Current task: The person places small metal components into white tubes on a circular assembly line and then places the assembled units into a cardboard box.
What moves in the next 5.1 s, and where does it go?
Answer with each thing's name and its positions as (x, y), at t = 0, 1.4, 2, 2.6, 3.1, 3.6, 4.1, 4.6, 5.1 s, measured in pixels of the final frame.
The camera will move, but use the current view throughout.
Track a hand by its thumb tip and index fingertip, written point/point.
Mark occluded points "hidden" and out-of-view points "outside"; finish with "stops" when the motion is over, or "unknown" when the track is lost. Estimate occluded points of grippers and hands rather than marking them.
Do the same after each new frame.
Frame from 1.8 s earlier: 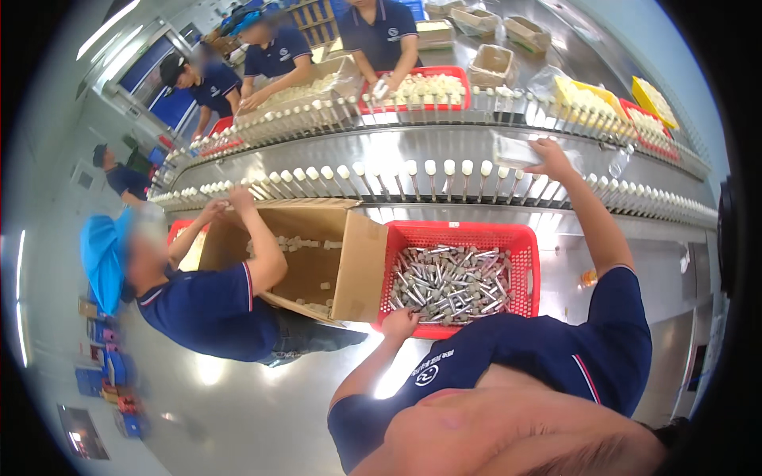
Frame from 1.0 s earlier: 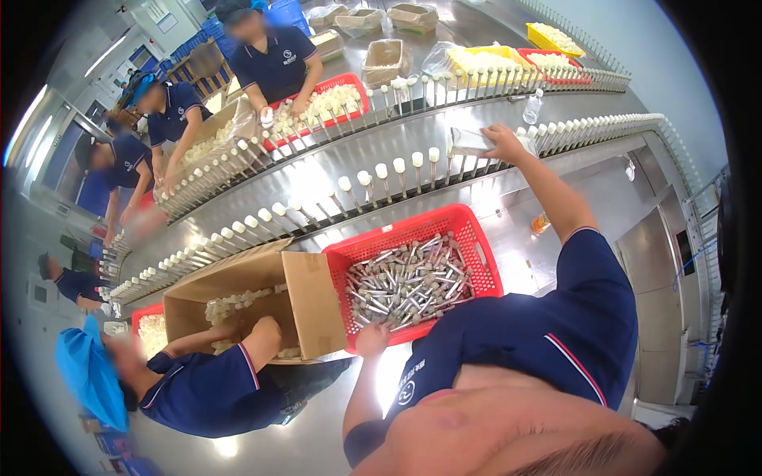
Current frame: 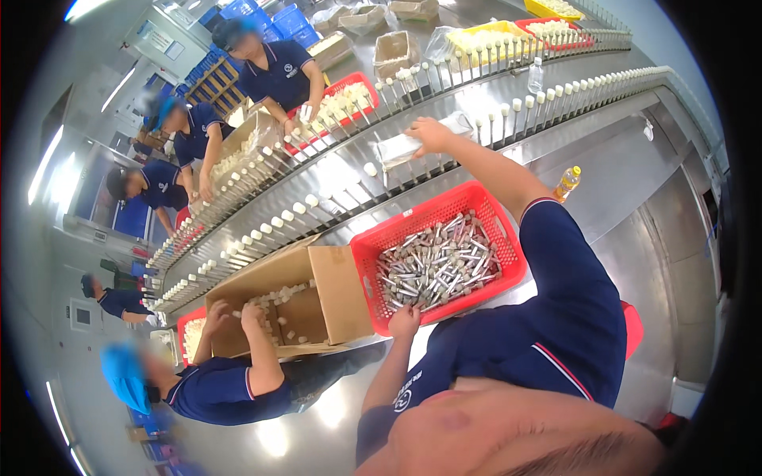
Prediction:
white rectangular pressing block: (399, 149) (419, 118) (444, 135) (427, 136) (441, 124) (411, 141) (391, 127) (397, 151) (393, 130)
left hand: (415, 308)/(411, 312) (406, 285)/(404, 285) (440, 145)/(434, 99) (401, 160)/(409, 128) (425, 148)/(423, 115) (400, 165)/(396, 135) (376, 157)/(376, 123) (382, 176)/(383, 145) (376, 160)/(379, 126)
right hand: (416, 159)/(405, 133) (440, 130)/(429, 102) (444, 151)/(433, 126) (491, 250)/(488, 234) (492, 251)/(488, 233) (495, 247)/(496, 222) stops

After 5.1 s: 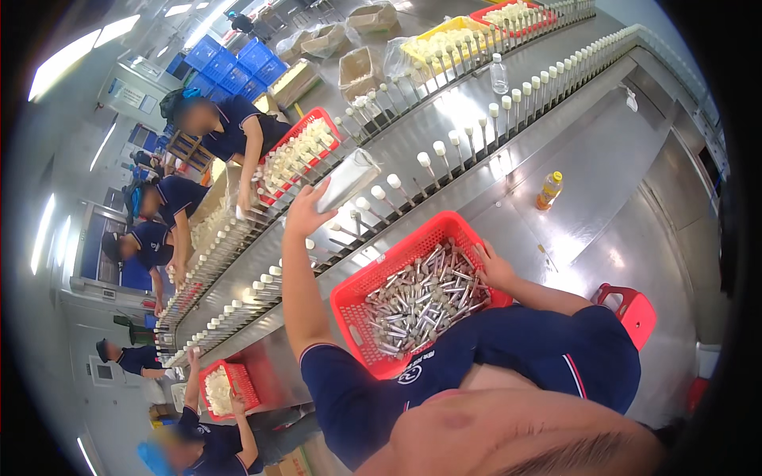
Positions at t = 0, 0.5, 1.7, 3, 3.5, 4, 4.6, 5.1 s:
white rectangular pressing block: (346, 180) (374, 191) (343, 179) (362, 167) (404, 167) (392, 148) (405, 168) (397, 146)
metal spindle rod: hidden hidden hidden hidden hidden hidden (421, 183) (437, 245)
left hand: (335, 215)/(331, 179) (360, 220)/(358, 187) (330, 217)/(325, 179) (347, 202)/(345, 164) (388, 198)/(388, 162) (380, 183)/(375, 145) (389, 200)/(387, 165) (381, 182)/(377, 145)
right hand: (481, 272)/(479, 245) (479, 272)/(478, 245) (480, 272)/(480, 244) (479, 272)/(477, 244) (479, 273)/(477, 246) (465, 253)/(459, 242) (415, 181)/(416, 176) (448, 250)/(450, 248)

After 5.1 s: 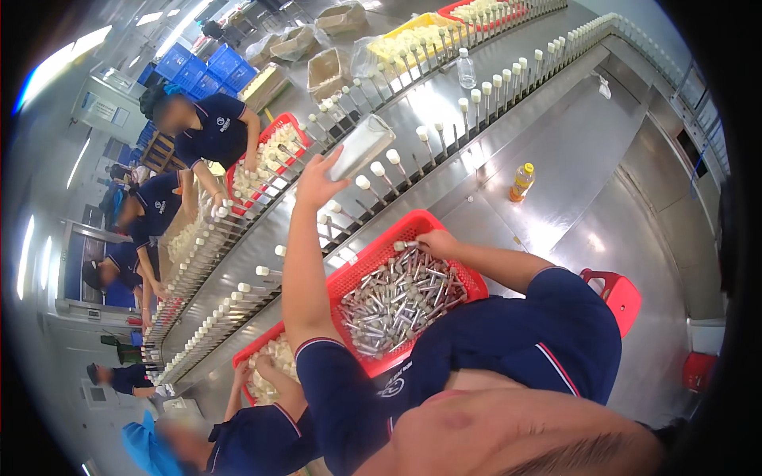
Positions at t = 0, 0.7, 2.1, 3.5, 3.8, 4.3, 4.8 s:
white rectangular pressing block: (361, 148) (368, 145) (363, 170) (348, 165) (339, 178) (364, 169) (327, 193)
metal spindle rod: (410, 244) (428, 252) hidden hidden hidden hidden hidden
left hand: (347, 185)/(340, 148) (357, 179)/(352, 144) (352, 202)/(346, 168) (337, 200)/(332, 165) (328, 210)/(322, 177) (350, 204)/(345, 171) (314, 224)/(310, 191)
right hand: (420, 248)/(423, 246) (434, 265)/(434, 261) stops

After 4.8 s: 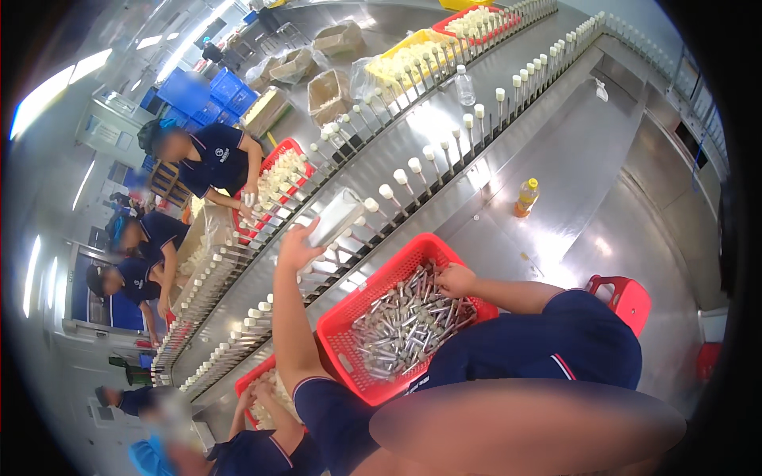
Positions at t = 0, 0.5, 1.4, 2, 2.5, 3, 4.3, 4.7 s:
white rectangular pressing block: (335, 219) (359, 210) (354, 207) (338, 202) (369, 197) (334, 206) (335, 227) (352, 209)
left hand: (323, 250)/(318, 218) (344, 241)/(339, 210) (345, 239)/(338, 207) (329, 235)/(321, 201) (358, 230)/(354, 197) (326, 242)/(318, 208) (326, 261)/(318, 230) (341, 243)/(334, 212)

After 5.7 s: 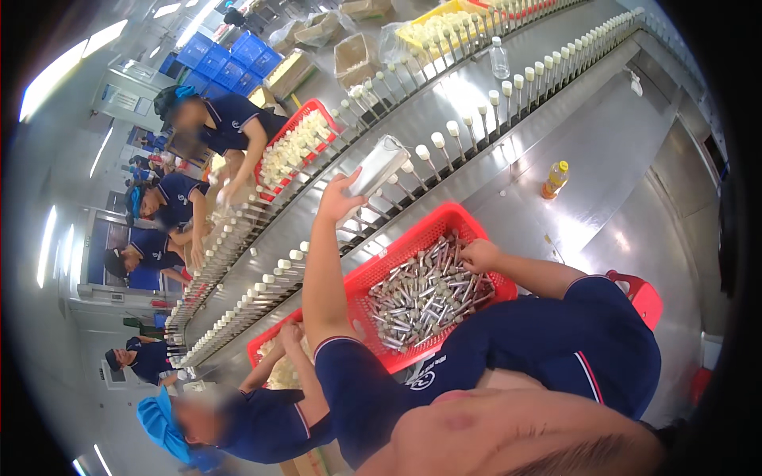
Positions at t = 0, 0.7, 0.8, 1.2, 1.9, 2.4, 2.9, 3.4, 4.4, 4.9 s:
white rectangular pressing block: (376, 167) (384, 170) (389, 163) (365, 148) (398, 158) (390, 153) (418, 141) (394, 159) (373, 168) (395, 157)
left hand: (365, 202)/(360, 169) (370, 203)/(366, 173) (376, 198)/(372, 168) (355, 187)/(347, 153) (384, 190)/(381, 160) (376, 188)/(373, 155) (404, 174)/(402, 144) (381, 193)/(378, 161) (362, 201)/(357, 169) (382, 193)/(377, 160)

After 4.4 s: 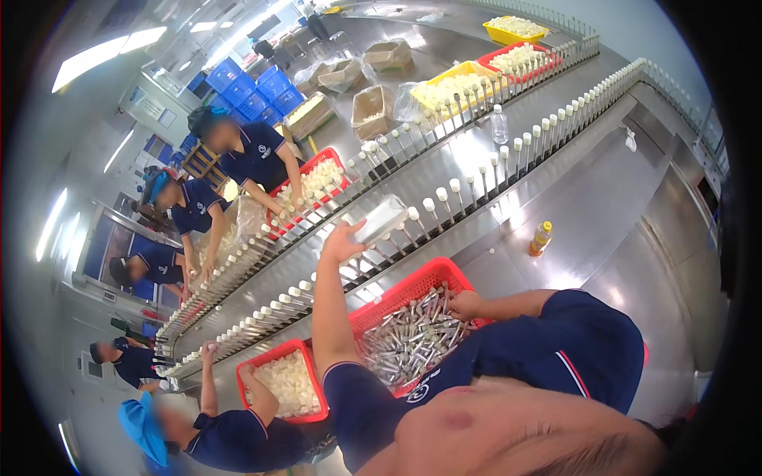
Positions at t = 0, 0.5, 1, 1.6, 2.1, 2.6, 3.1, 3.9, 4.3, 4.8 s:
white rectangular pressing block: (379, 220) (399, 213) (376, 227) (404, 211) (385, 226) (390, 212) (383, 223) (383, 226) (404, 213) (387, 214)
left hand: (366, 249)/(364, 219) (384, 244)/(383, 214) (365, 255)/(362, 227) (395, 235)/(394, 208) (371, 255)/(371, 228) (376, 244)/(374, 214) (374, 252)/(369, 225) (370, 255)/(370, 228) (389, 242)/(390, 214) (373, 243)/(373, 214)

